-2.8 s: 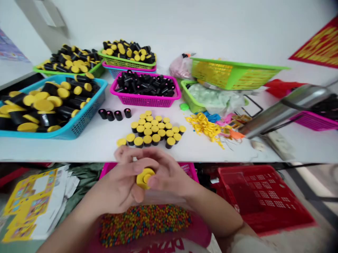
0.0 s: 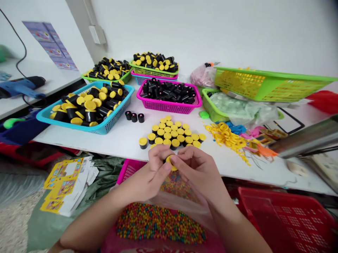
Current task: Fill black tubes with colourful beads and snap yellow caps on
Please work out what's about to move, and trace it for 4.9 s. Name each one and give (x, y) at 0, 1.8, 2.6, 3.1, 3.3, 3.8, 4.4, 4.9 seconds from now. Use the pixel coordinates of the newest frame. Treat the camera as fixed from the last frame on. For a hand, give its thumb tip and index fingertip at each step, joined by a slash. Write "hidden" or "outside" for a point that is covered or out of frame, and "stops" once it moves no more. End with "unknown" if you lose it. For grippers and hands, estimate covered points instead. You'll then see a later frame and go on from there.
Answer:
black tube: (171, 165) (142, 148) (149, 144) stops
yellow snap cap: (172, 162) (143, 144) (149, 140) stops
black tube: (141, 118) (141, 118) (148, 119) (171, 161) (176, 166) (176, 176) (181, 172) (142, 151)
yellow snap cap: hidden hidden (245, 136) (182, 161) (178, 165) (178, 170) (184, 169) (141, 147)
left hand: (168, 166)/(171, 151) (145, 147)/(130, 130) (150, 124)/(148, 118) (181, 175)/(181, 157) (173, 167)/(178, 158) (175, 156)/(172, 153) (168, 176)/(181, 160) (141, 152)/(125, 133)
right hand: (173, 159)/(180, 165) (240, 139)/(229, 134) (231, 137)/(235, 133) (196, 170)/(187, 171) (188, 178)/(182, 176) (182, 175)/(175, 165) (173, 175)/(164, 156) (217, 149)/(211, 147)

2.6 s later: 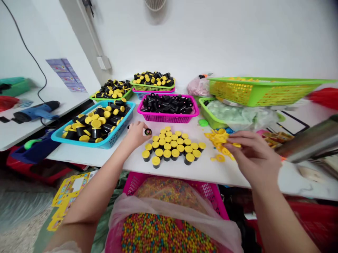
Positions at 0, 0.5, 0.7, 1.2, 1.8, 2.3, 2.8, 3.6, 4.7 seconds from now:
black tube: (147, 132) (165, 173) (170, 177) (171, 187) (173, 182) (140, 164) (144, 159) stops
yellow snap cap: (234, 145) (172, 172) (169, 176) (170, 180) (174, 179) (140, 160) (143, 155) stops
black tube: (136, 131) (136, 131) (136, 131) (136, 131) (136, 131) (136, 131) (136, 131) (164, 182) (173, 189)
yellow snap cap: hidden hidden hidden hidden (217, 157) (221, 155) (229, 165) (165, 180) (175, 182)
left hand: (150, 136)/(148, 131) (176, 186)/(176, 167) (168, 178)/(173, 169) (171, 167)/(170, 163) (167, 187)/(178, 170) (142, 164)/(127, 147) (137, 135)/(136, 127) (180, 200)/(168, 180) (160, 176)/(174, 177)
right hand: (225, 145)/(227, 141) (190, 180)/(180, 181) (184, 188)/(176, 187) (180, 186)/(171, 176) (170, 186)/(162, 167) (219, 157)/(213, 155) (230, 169)/(228, 167) (181, 192)/(174, 192) (184, 192)/(183, 196)

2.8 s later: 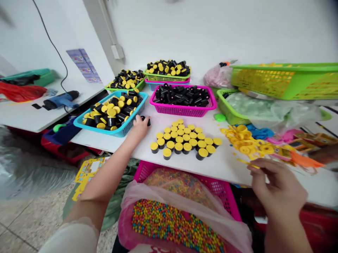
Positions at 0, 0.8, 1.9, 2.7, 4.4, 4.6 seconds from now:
black tube: (147, 122) (178, 173) (186, 181) (185, 176) (153, 158) (153, 155)
yellow snap cap: (250, 164) (182, 171) (189, 175) (187, 166) (153, 155) (153, 152)
left hand: (148, 126)/(148, 118) (194, 193)/(182, 172) (174, 168)/(187, 170) (182, 161)/(182, 162) (153, 170)/(155, 155) unknown
right hand: (249, 168)/(248, 166) (196, 185)/(189, 185) (198, 186)/(198, 190) (200, 174)/(197, 177) (239, 152)/(236, 148) (247, 151)/(248, 146)

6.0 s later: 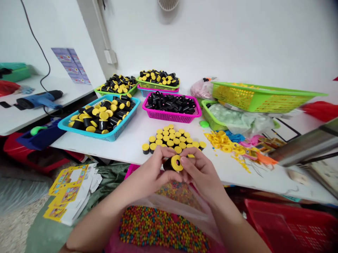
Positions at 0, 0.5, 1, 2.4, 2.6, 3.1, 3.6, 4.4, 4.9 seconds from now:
black tube: (168, 164) (168, 175) (173, 183) (143, 152) hidden hidden hidden hidden hidden
yellow snap cap: (177, 163) (170, 168) (173, 176) (142, 149) hidden hidden hidden hidden hidden
bunch of yellow-capped black tubes: hidden hidden hidden (172, 149) (175, 151) (176, 154) (174, 158) (116, 94) (105, 104)
left hand: (180, 173)/(174, 159) (165, 162)/(167, 154) (168, 166)/(173, 159) (156, 164)/(145, 138) (167, 166)/(156, 138) (175, 170)/(169, 142) (169, 173)/(175, 147) (108, 108)/(116, 87) (102, 96)/(104, 94)
right hand: (181, 156)/(180, 156) (169, 185)/(172, 167) (176, 185)/(174, 171) (187, 166)/(212, 142) (185, 163)/(205, 138) (176, 170)/(186, 141) (174, 170)/(179, 142) (118, 104)/(123, 81) (105, 88)/(108, 94)

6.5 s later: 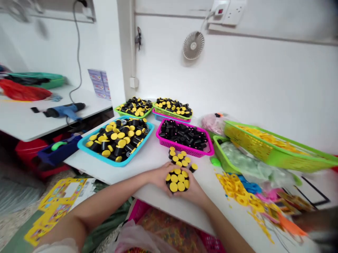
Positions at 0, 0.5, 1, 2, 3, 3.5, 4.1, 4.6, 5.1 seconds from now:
bunch of yellow-capped black tubes: (177, 180) (165, 164) (108, 132) hidden hidden hidden hidden hidden hidden
handful of yellow-capped black tubes: hidden hidden hidden (173, 160) (173, 160) (173, 160) (181, 160) (173, 166) (119, 152)
left hand: (170, 199)/(180, 166) (154, 179)/(166, 153) (106, 140)/(105, 124) (106, 138)/(108, 133) (122, 148)/(127, 143) (113, 156)/(116, 149) (171, 173)/(171, 154) (176, 176)/(177, 158) (120, 157)/(119, 145)
right hand: (174, 192)/(182, 167) (158, 173)/(166, 149) (106, 139)/(106, 124) (130, 129)/(129, 124) (140, 130)/(143, 126) (167, 133)/(164, 132) (178, 171)/(185, 153) (171, 172)/(173, 161) (124, 157)/(125, 144)

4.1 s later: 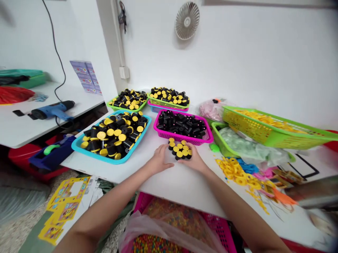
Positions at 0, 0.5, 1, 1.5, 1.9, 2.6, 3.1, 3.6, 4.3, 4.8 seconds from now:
handful of yellow-capped black tubes: (181, 152) (173, 158) (115, 151) (131, 148) (120, 111) hidden hidden hidden hidden hidden
handful of yellow-capped black tubes: hidden (167, 146) (167, 146) (167, 146) (167, 146) (167, 146) (172, 143) (160, 139) (138, 140) (101, 98)
left hand: (172, 165)/(170, 146) (177, 166)/(176, 149) (118, 155)/(116, 143) (120, 159)/(126, 150) (108, 157)/(100, 152) (109, 167)/(105, 158) (116, 163)/(111, 154) (116, 163)/(113, 154) (118, 164)/(116, 156) (117, 165)/(115, 161)
right hand: (178, 162)/(184, 144) (172, 164)/(173, 152) (123, 155)/(122, 141) (133, 151)/(137, 139) (122, 115)/(122, 107) (132, 94)/(131, 102) (175, 146)/(187, 142) (160, 139)/(168, 138) (145, 141)/(149, 138) (111, 107)/(115, 101)

